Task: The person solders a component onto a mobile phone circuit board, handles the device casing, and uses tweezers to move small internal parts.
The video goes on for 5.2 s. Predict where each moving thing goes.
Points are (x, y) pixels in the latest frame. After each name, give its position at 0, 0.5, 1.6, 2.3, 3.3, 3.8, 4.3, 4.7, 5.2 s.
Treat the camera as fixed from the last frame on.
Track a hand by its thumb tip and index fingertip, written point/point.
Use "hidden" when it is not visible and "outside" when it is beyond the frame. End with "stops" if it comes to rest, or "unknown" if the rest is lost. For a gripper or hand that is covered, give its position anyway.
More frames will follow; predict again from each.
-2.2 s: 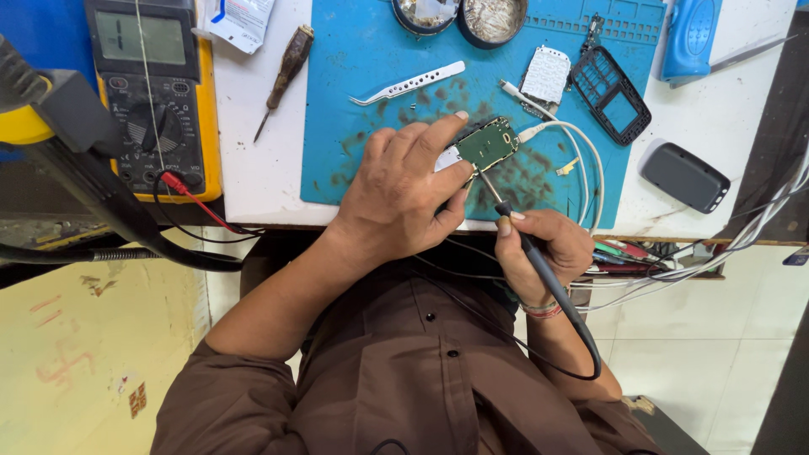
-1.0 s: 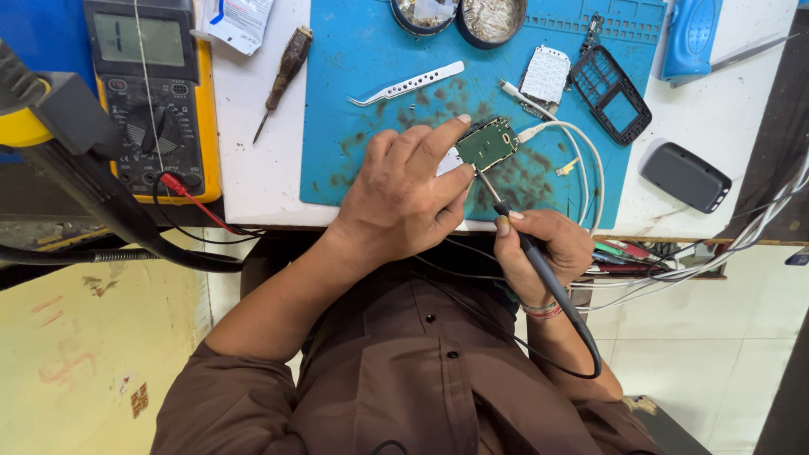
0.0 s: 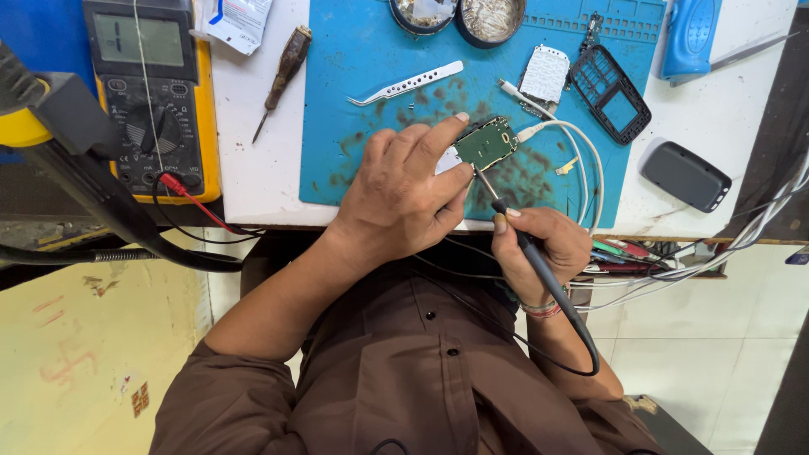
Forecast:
soldering iron with dark handle: (526, 245) (525, 244) (574, 300) (598, 316) hidden hidden hidden hidden hidden
opened mobile phone with exposed circuit board and screen: (473, 150) hidden (459, 165) (485, 166) (473, 127) stops
right hand: (500, 217)/(509, 212) (499, 216)/(508, 210) (552, 258)/(558, 255) (582, 273)/(590, 270) unknown

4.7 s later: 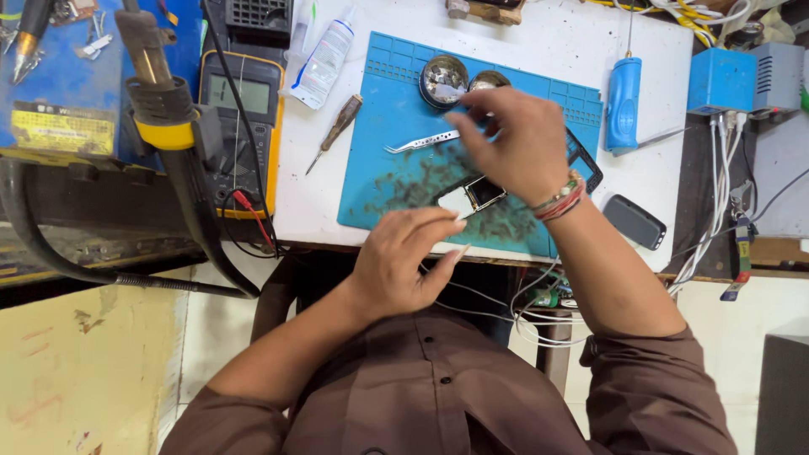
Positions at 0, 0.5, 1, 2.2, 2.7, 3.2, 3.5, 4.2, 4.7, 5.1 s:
left hand: (454, 253)/(455, 224) (464, 224)/(458, 191) (464, 223)/(461, 192) (464, 224)/(463, 195) (464, 225)/(463, 196) (465, 225)/(464, 196) (465, 224)/(464, 193) (460, 232)/(463, 197) (480, 291)/(476, 220) (478, 232)/(466, 178)
right hand: (450, 118)/(459, 100) (482, 63)/(497, 32) (474, 55)/(490, 32) (462, 52)/(478, 14) (456, 53)/(474, 21) (451, 51)/(464, 12) (458, 67)/(467, 51) (483, 229)/(486, 219) (450, 261)/(457, 254) (519, 213)/(527, 199)

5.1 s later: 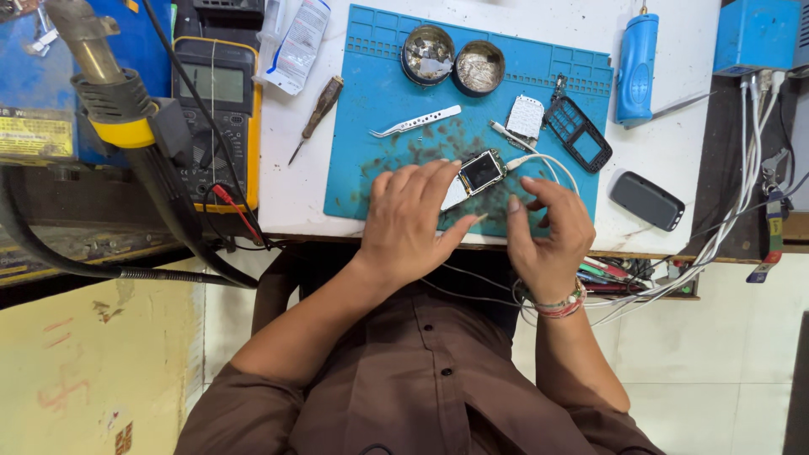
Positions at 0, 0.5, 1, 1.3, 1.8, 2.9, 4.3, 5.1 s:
opened mobile phone with exposed circuit board and screen: (468, 179) (469, 184) (474, 202) (472, 212) (473, 220) (449, 199) (457, 200) (458, 192)
white charging cable: (560, 166) (560, 166) (580, 180) (580, 182) (589, 195) (543, 77) stops
left hand: (470, 220)/(455, 162) (466, 206)/(463, 172) (473, 224)/(457, 188) (471, 216)/(477, 189) (472, 232)/(483, 200) (453, 214)/(466, 197) (441, 175)/(472, 190) (442, 174)/(463, 194)
right hand: (516, 198)/(525, 183) (508, 202)/(518, 191) (509, 204)/(502, 204) (507, 212)/(503, 195) (506, 215)/(507, 204) (477, 259)/(477, 248) (481, 229)/(492, 203) (462, 227)/(475, 220)

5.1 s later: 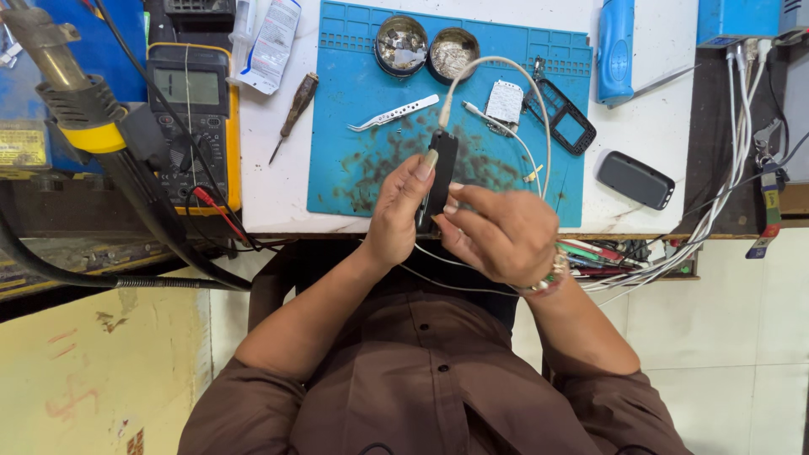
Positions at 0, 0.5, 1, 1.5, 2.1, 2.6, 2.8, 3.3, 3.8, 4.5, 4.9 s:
opened mobile phone with exposed circuit board and screen: (436, 181) (434, 180) (436, 183) (447, 185) (456, 209) (443, 208) (431, 190) (439, 197) (448, 209) (442, 215) (442, 215)
white charging cable: (503, 59) (503, 59) (503, 59) (503, 59) (572, 150) (665, 152) (575, 217) (505, 301) (594, 242) (591, 234) (587, 220)
left hand: (422, 164)/(445, 184) (415, 164)/(443, 176) (420, 169)/(447, 171) (461, 206)/(431, 204) (470, 235)/(437, 219) (458, 222)/(427, 219) (421, 176)/(439, 195) (426, 185)/(450, 187) (465, 234)/(428, 224) (457, 235)/(426, 224) (455, 234)/(427, 224)
right hand: (444, 217)/(455, 209) (428, 229)/(436, 206) (442, 218)/(444, 194) (493, 203)/(484, 175) (505, 193)/(499, 180) (574, 164)/(564, 161) (503, 213)/(497, 199) (440, 235)/(439, 223) (545, 203)/(546, 176) (507, 227)/(509, 209) (514, 212)/(506, 202)

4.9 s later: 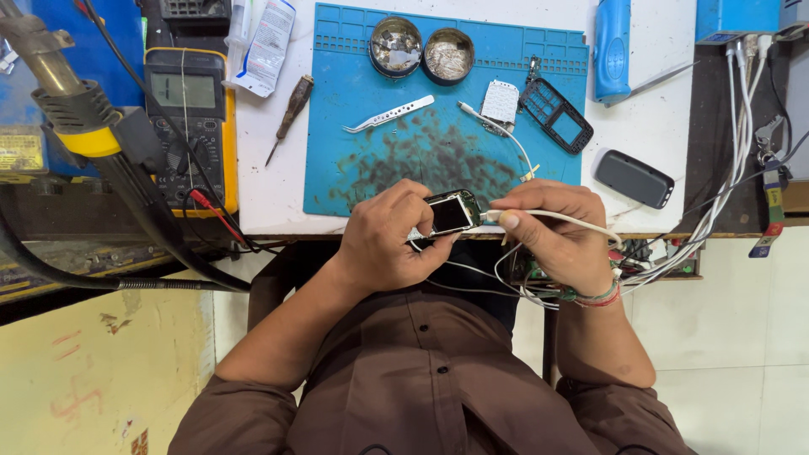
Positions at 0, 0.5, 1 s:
opened mobile phone with exposed circuit board and screen: (436, 217) (437, 219) (450, 198)
white charging cable: (575, 221) (576, 222) (572, 166)
left hand: (449, 236)/(421, 227) (445, 237)/(422, 227) (458, 219)/(435, 202)
right hand: (507, 214)/(500, 204) (502, 221)/(499, 210) (493, 198)/(482, 182)

